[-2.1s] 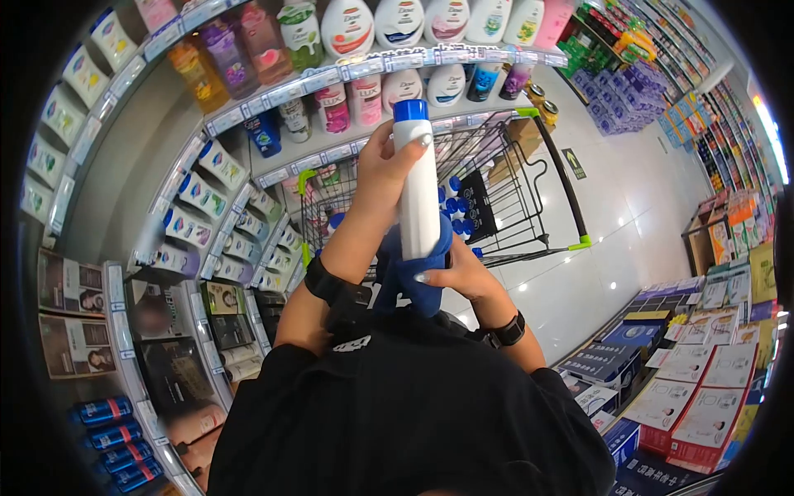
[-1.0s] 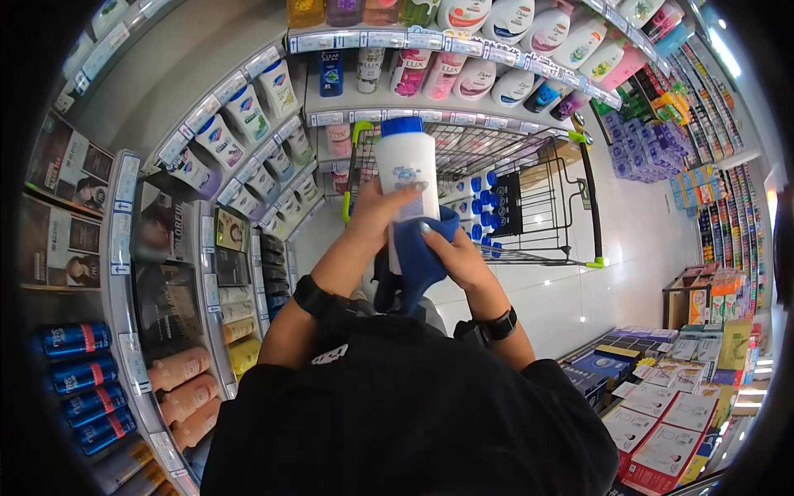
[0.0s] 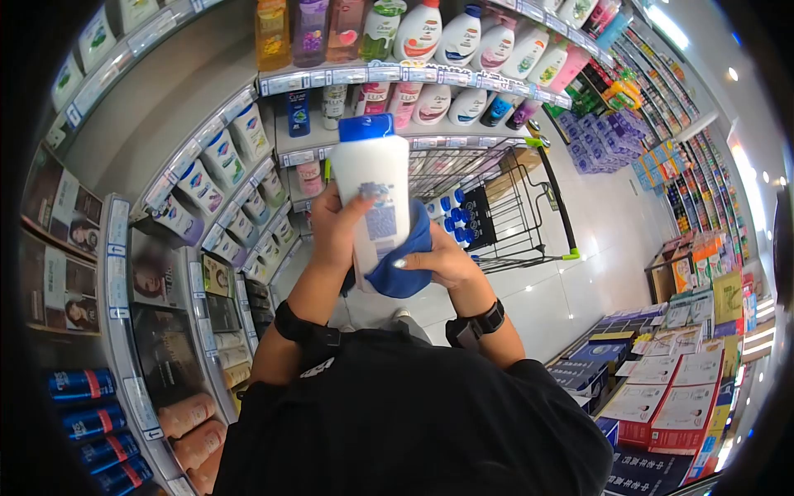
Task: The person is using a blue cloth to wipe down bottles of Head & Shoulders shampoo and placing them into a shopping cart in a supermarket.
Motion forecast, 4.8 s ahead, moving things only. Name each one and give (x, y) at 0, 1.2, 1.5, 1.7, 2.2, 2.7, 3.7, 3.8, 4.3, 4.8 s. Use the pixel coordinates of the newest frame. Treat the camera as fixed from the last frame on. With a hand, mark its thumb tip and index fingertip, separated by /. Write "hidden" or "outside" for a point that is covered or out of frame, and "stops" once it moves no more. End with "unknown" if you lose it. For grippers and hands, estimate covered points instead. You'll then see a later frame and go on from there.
blue cloth: (404, 263) (386, 293) (401, 296) (397, 305) (403, 256) (400, 260) (391, 275) (383, 275) (389, 281) (434, 264)
white blue-capped bottle with aloe label: (376, 201) (367, 195) (382, 211) (373, 224) (391, 225) (381, 230) (349, 218) (348, 218) (394, 221) (416, 247)
left hand: (368, 194)/(372, 176) (365, 191)/(367, 167) (358, 172)/(377, 158) (330, 159)/(387, 149) (384, 190)/(403, 175) (378, 220)/(379, 179) (315, 175)/(319, 148) (318, 171)/(317, 147) (387, 205)/(384, 150) (417, 256)/(417, 212)
right hand: (398, 265)/(387, 215) (388, 281)/(366, 245) (408, 289)/(381, 248) (404, 301)/(376, 265) (404, 214)/(392, 213) (381, 222)/(394, 212) (386, 284)/(386, 235) (379, 284)/(379, 236) (388, 270)/(379, 218) (453, 217)/(407, 212)

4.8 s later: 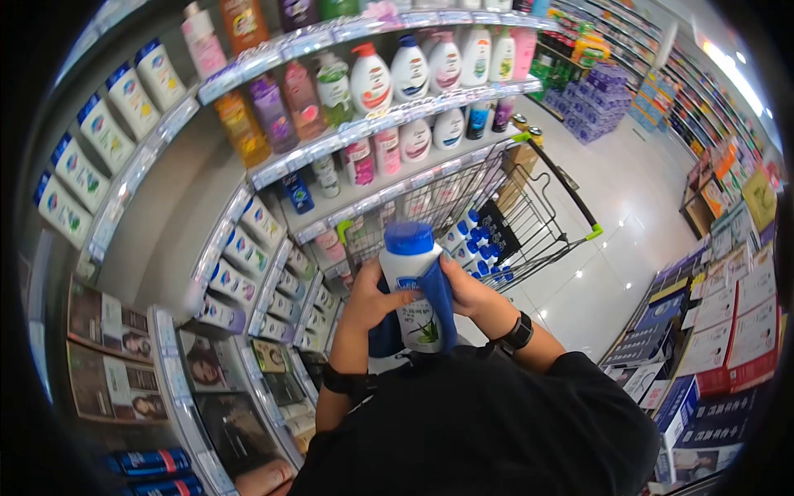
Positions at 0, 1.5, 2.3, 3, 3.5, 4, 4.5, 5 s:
blue cloth: (437, 298) (552, 136) (534, 187) (524, 188) (529, 181) (519, 199) (526, 186) (525, 172)
white blue-capped bottle with aloe label: (416, 288) (515, 135) (523, 143) (467, 165) (466, 168) (466, 161) (468, 149) (466, 147)
left hand: (419, 296)/(409, 256) (531, 141)/(504, 119) (534, 148)/(507, 124) (432, 137)/(433, 130) (441, 141)/(441, 137) (427, 133)/(427, 127) (440, 130)/(421, 117) (439, 130)/(419, 115)
right hand: (438, 252)/(401, 259) (530, 160)/(533, 128) (539, 171)/(520, 161) (545, 188)/(515, 177) (531, 192)/(523, 163) (537, 164)/(504, 162) (547, 167)/(511, 162) (539, 175)/(517, 160)

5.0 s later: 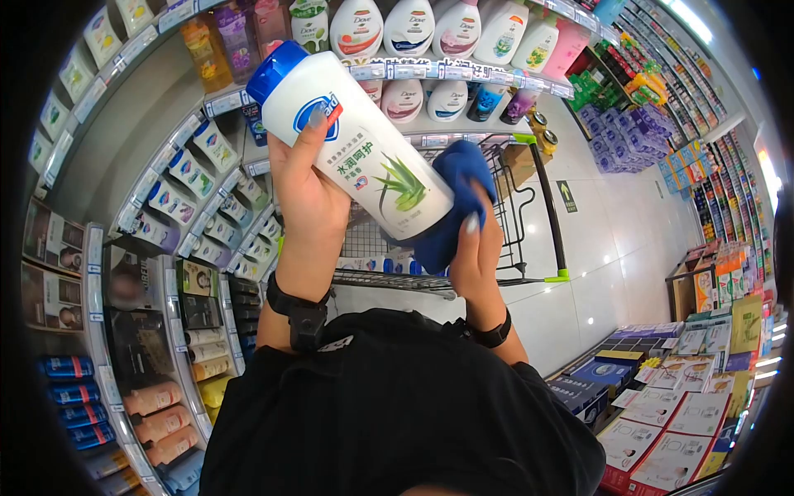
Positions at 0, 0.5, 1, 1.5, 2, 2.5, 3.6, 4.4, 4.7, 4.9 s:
blue cloth: (457, 198) (452, 203) (436, 214) (451, 197) (452, 197) (459, 191) (431, 199) (481, 257) (476, 267) (448, 252)
white blue-capped bottle with aloe label: (355, 144) (372, 155) (380, 166) (384, 163) (397, 165) (402, 181) (407, 151) (465, 210) (455, 239) (424, 228)
left hand: (308, 115)/(305, 85) (322, 118)/(335, 107) (339, 134)/(362, 128) (345, 136)/(365, 129) (365, 138)/(386, 131) (377, 151)/(401, 145) (392, 148)/(429, 148) (473, 210)/(463, 181) (460, 246)/(460, 224) (426, 235)/(425, 216)
right hand: (471, 212)/(457, 177) (468, 226)/(459, 175) (400, 256)/(392, 228) (419, 230)/(422, 190) (460, 195)/(482, 154) (477, 201)/(459, 158) (454, 247)/(429, 245) (468, 236)/(466, 211) (458, 252)/(456, 232) (429, 241)/(425, 223)

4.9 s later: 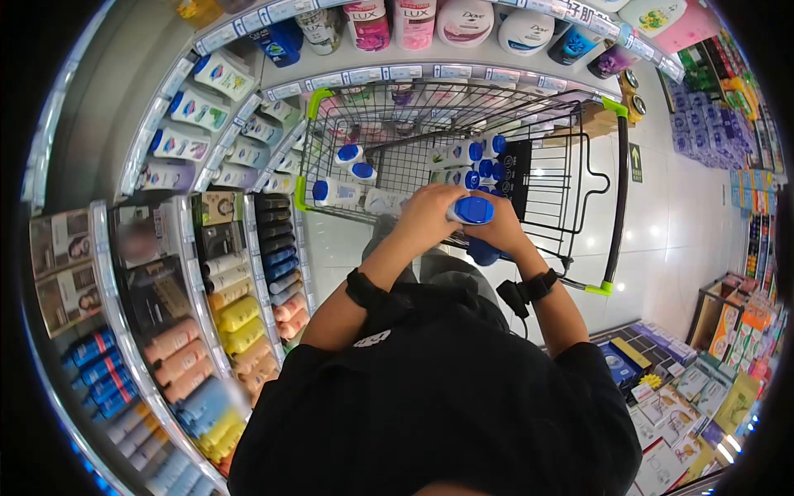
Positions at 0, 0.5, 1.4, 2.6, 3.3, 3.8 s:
blue cloth: (484, 248) (410, 170) (400, 146) (460, 201) (445, 201) (453, 182)
white blue-capped bottle with aloe label: (462, 211) (387, 154) (357, 136) stops
left hand: (461, 223)/(465, 200) (379, 149)/(391, 134) (347, 135)/(354, 124) (447, 170)/(449, 179) (433, 173)/(446, 154) (445, 172)/(450, 148)
right hand: (463, 229)/(465, 203) (398, 160)/(398, 139) (366, 143)/(364, 130) (457, 175)/(467, 183) (441, 173)/(457, 163) (456, 161)/(462, 149)

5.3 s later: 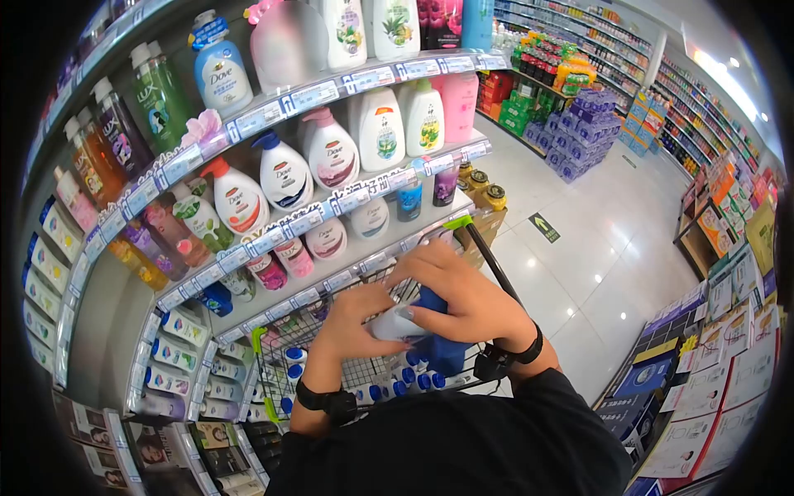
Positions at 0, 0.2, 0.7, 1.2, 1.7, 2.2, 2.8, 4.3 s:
blue cloth: (440, 335) (453, 352) (461, 322) (437, 325) (415, 285) (431, 263) (424, 282) (404, 243)
white blue-capped bottle with yellow flower label: (399, 322) (404, 339) (425, 318) (405, 263) (363, 252) (401, 259) (396, 263) (410, 244)
left hand: (407, 347)/(394, 316) (406, 357)/(403, 323) (419, 329)/(431, 282) (399, 258)/(404, 241) (360, 241)/(355, 224) (408, 281)/(397, 247) (403, 277)/(387, 238) (399, 251)/(384, 228)
right hand: (420, 312)/(398, 281) (420, 308)/(399, 284) (461, 249)/(455, 261) (442, 262)/(444, 276) (416, 296)/(420, 255) (415, 275)/(435, 219) (409, 274)/(426, 225) (403, 278)/(402, 258)

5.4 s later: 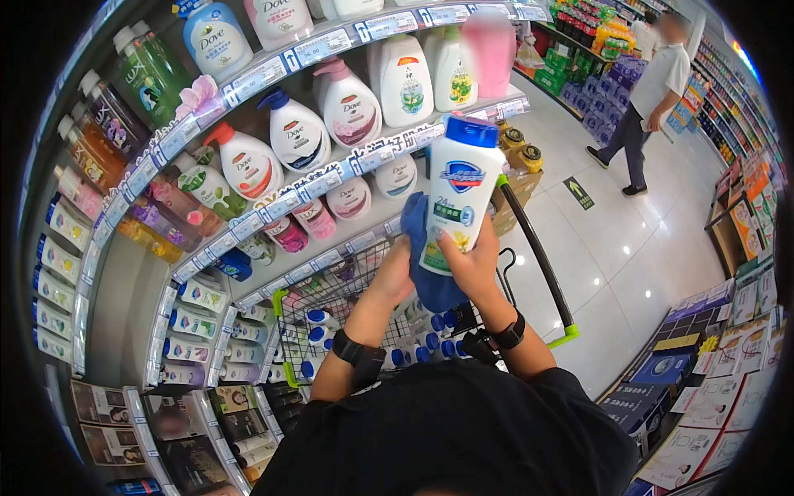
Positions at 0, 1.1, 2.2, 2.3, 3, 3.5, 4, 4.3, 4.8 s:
blue cloth: (426, 260) (433, 258) (418, 270) (417, 279) (413, 280) (418, 238) (418, 314) (414, 341) (371, 345)
white blue-capped bottle with yellow flower label: (458, 196) (499, 213) (451, 229) (453, 224) (426, 232) (416, 272) (413, 264) (405, 295) (362, 319)
left hand: (411, 226)/(435, 219) (449, 269)/(445, 237) (410, 255)/(425, 235) (388, 244)/(420, 235) (395, 241)/(414, 232) (396, 249)/(418, 238) (381, 250)/(404, 239) (379, 301)/(395, 293) (342, 318)/(357, 315)
right hand: (438, 233)/(459, 207) (489, 213)/(491, 195) (472, 204)/(450, 201) (471, 204)/(457, 198) (416, 251)/(433, 216) (420, 267)/(420, 275) (404, 275)/(403, 236) (392, 305)/(395, 279) (359, 324)/(357, 311)

